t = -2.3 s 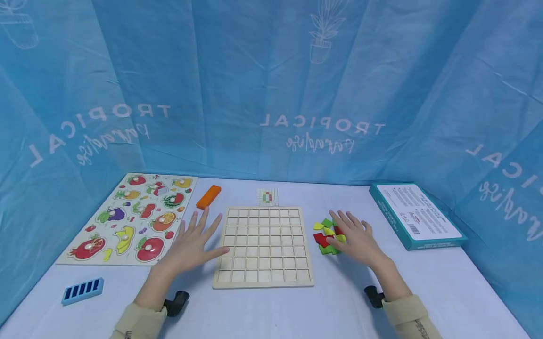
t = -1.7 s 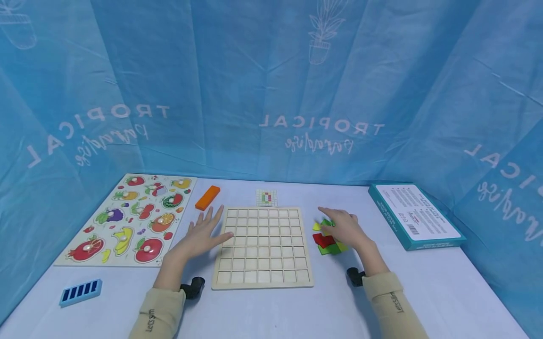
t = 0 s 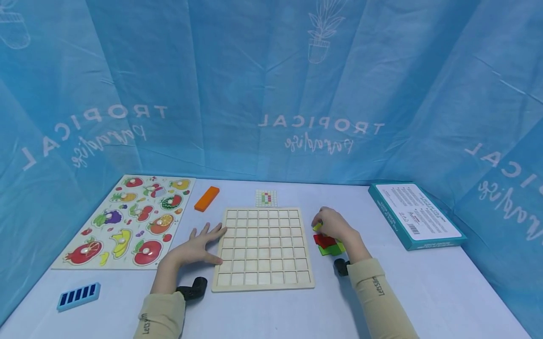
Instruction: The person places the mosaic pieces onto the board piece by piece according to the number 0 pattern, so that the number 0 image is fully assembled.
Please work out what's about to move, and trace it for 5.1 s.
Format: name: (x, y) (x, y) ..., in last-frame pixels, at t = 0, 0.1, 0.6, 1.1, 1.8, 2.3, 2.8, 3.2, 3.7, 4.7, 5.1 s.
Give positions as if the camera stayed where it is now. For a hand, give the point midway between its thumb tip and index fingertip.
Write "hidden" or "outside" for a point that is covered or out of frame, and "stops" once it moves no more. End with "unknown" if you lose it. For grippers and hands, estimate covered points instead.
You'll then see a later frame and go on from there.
yellow mosaic piece: (317, 227) (317, 226) (311, 220) (304, 218) (280, 216) (268, 217) (259, 219) (254, 220) stops
right hand: (308, 229) (308, 229) (304, 221) (296, 212) (273, 210) (262, 212) (254, 215) (250, 217) stops

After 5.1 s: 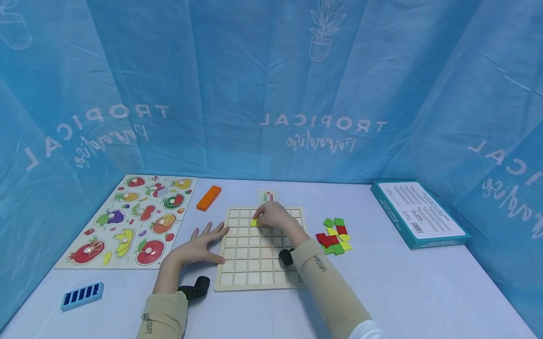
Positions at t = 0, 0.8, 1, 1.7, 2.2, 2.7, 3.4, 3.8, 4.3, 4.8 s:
yellow mosaic piece: (332, 231) (332, 231) (332, 231) (332, 231) (332, 231) (332, 231) (330, 231) (330, 231) (328, 224) (324, 218)
right hand: (250, 220) (273, 211) (281, 210) (300, 212) (313, 216) (320, 220) (322, 229) (321, 229) (320, 222) (317, 218)

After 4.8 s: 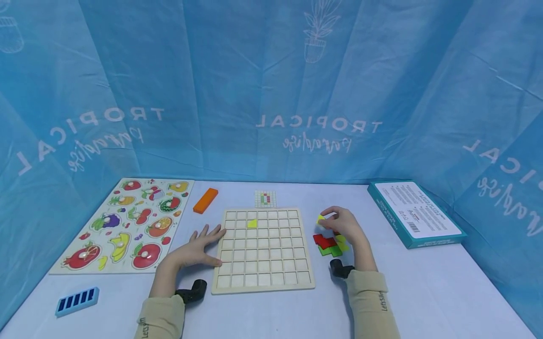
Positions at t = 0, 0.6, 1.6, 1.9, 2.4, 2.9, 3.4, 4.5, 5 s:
yellow mosaic piece: (321, 219) (311, 217) (284, 218) (278, 219) (275, 221) stops
right hand: (315, 219) (306, 214) (279, 217) (275, 218) (272, 220) (270, 221) (270, 222) (274, 219) (288, 215)

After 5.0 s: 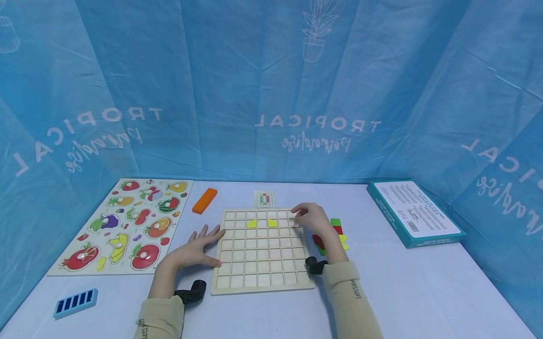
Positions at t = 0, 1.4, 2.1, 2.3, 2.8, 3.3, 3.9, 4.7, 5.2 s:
red square mosaic piece: hidden (322, 242) (326, 232) (324, 229) (319, 218) (311, 215) (299, 213) (279, 216) (267, 220)
right hand: (287, 215) (314, 239) (316, 231) (315, 228) (314, 217) (307, 213) (294, 211) (273, 213) (262, 216)

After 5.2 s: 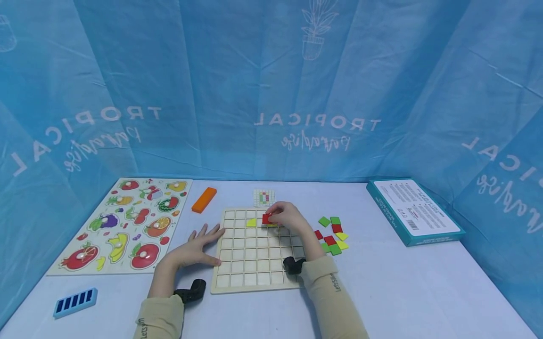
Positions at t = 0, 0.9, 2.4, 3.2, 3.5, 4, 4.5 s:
right hand: (262, 215) (258, 217) (264, 216) (286, 216) (296, 218) (306, 225) (310, 233)

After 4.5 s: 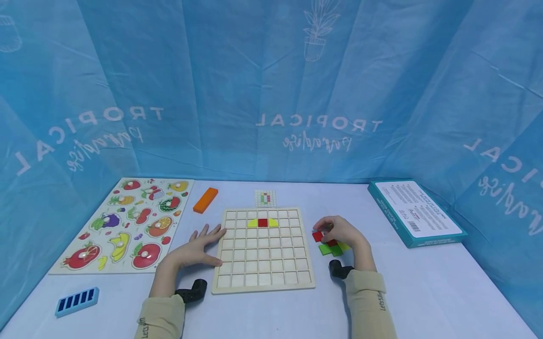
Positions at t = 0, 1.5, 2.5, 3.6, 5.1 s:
red square mosaic piece: (318, 236) (308, 220) (291, 221) (275, 230) (274, 231)
right hand: (311, 234) (304, 219) (287, 217) (271, 226) (275, 222)

